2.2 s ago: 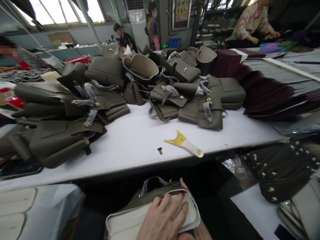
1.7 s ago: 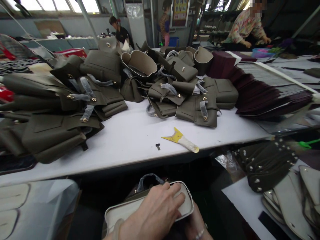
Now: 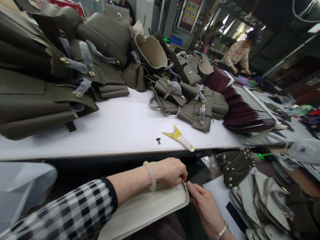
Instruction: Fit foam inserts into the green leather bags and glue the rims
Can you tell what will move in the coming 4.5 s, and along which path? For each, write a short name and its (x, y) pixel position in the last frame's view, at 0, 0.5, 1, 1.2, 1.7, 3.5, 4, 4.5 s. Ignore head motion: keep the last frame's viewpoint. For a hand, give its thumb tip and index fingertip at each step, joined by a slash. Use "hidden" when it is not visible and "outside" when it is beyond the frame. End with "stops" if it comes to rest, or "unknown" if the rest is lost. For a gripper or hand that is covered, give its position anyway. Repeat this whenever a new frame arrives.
olive green leather bag: (158, 231) (165, 224) (166, 217) (166, 219) (154, 230) (152, 178) (128, 187) (129, 188)
white oblong foam insert: (145, 210) (150, 206) (149, 201) (150, 202) (150, 207) (155, 200) (153, 197) (152, 200)
left hand: (180, 179)/(185, 184) (180, 179)/(185, 184) (178, 179)/(183, 182) (178, 179)/(184, 180) (157, 187)/(163, 178) (160, 188)/(171, 182) (168, 193)/(173, 179) (171, 196)/(172, 180)
right hand: (188, 185)/(181, 190) (184, 183)/(177, 189) (179, 178)/(171, 182) (181, 180)/(173, 179) (185, 184)/(178, 174) (154, 168)/(158, 174) (145, 177)/(148, 180) (147, 169)/(149, 174)

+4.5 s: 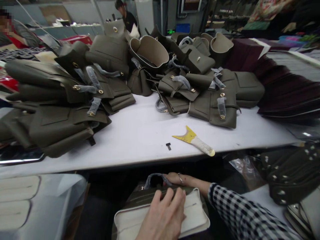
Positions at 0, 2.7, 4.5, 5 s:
olive green leather bag: (142, 199) outside (151, 214) (152, 208)
white oblong foam insert: (162, 217) (144, 238) (155, 236) (155, 229)
right hand: (161, 176)/(165, 181) (130, 216)/(124, 204) unknown

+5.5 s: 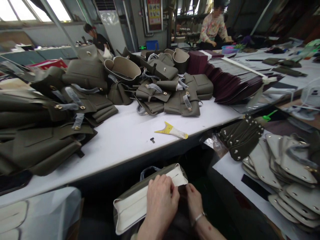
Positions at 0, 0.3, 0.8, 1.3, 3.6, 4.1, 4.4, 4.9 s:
olive green leather bag: (140, 187) (139, 190) (145, 185) (145, 186) (144, 210) (149, 188) (151, 179) (155, 182)
white oblong foam insert: (149, 199) (148, 201) (149, 198) (147, 198) (142, 200) (150, 194) (154, 191) (157, 195)
left hand: (173, 187)/(173, 193) (172, 187)/(173, 194) (165, 198)/(168, 202) (154, 205)/(157, 209) unknown
right hand: (184, 181)/(179, 183) (192, 213)/(183, 199) (181, 209)/(175, 194) (170, 214)/(165, 199) outside/(127, 230) unknown

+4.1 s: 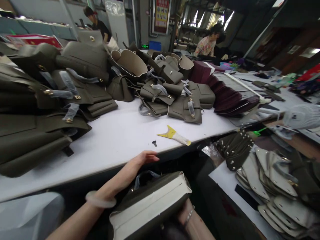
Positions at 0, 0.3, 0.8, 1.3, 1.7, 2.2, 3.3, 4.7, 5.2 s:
olive green leather bag: (153, 197) (154, 187) (156, 189) (158, 181) (154, 185) (155, 186) (155, 187) (158, 212) (171, 209)
white oblong foam insert: (155, 205) (158, 201) (158, 204) (171, 188) (160, 198) (161, 198) (163, 197) (158, 199) (165, 196)
yellow forked scraper tool: (174, 135) (174, 135) (174, 135) (174, 135) (173, 135) (214, 205) (195, 206) (211, 209) (194, 189)
left hand: (143, 154)/(155, 156) (196, 159)/(199, 183) (198, 166)/(195, 193) (188, 189)/(190, 192) (183, 190)/(191, 192) (188, 192)/(192, 193) (186, 190)/(194, 186) (178, 173)/(181, 174) (182, 171)/(183, 181)

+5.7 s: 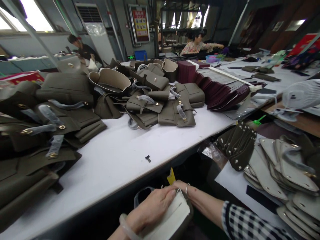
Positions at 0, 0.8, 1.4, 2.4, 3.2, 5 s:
olive green leather bag: (178, 231) (176, 238) (175, 231) (177, 229) outside outside
white oblong foam insert: (169, 220) (161, 231) (163, 224) (168, 222) outside outside
yellow forked scraper tool: (172, 179) (184, 182) (189, 182) (188, 182) (195, 203) (125, 229)
left hand: (176, 190)/(182, 195) (177, 194)/(179, 202) (177, 197)/(166, 170) (176, 191)/(177, 187) (177, 195)/(182, 203) (117, 230)/(134, 227)
right hand: (169, 178)/(168, 186) (184, 177)/(187, 183) (175, 176)/(185, 178) (170, 177)/(181, 178) (178, 186)/(186, 194) (105, 238)/(122, 224)

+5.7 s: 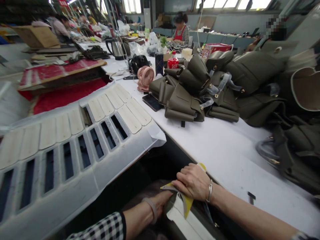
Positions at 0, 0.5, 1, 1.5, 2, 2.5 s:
olive green leather bag: (193, 220) (193, 217) (196, 218) (201, 223) (180, 235) (181, 230)
white oblong foam insert: (187, 223) (185, 218) (187, 220) (190, 224) (196, 234) (194, 226)
yellow forked scraper tool: (187, 191) (187, 190) (190, 193) (193, 199) (195, 214) (196, 189)
left hand: (182, 185)/(188, 201) (169, 184)/(168, 174) (177, 201)/(177, 192) (178, 201)/(178, 198) (176, 196)/(182, 198) (178, 200)/(186, 201)
right hand: (173, 183)/(182, 184) (172, 182)/(181, 182) (173, 185)/(181, 184) (176, 188)/(184, 189) (181, 195)/(188, 202) (195, 183)/(191, 189)

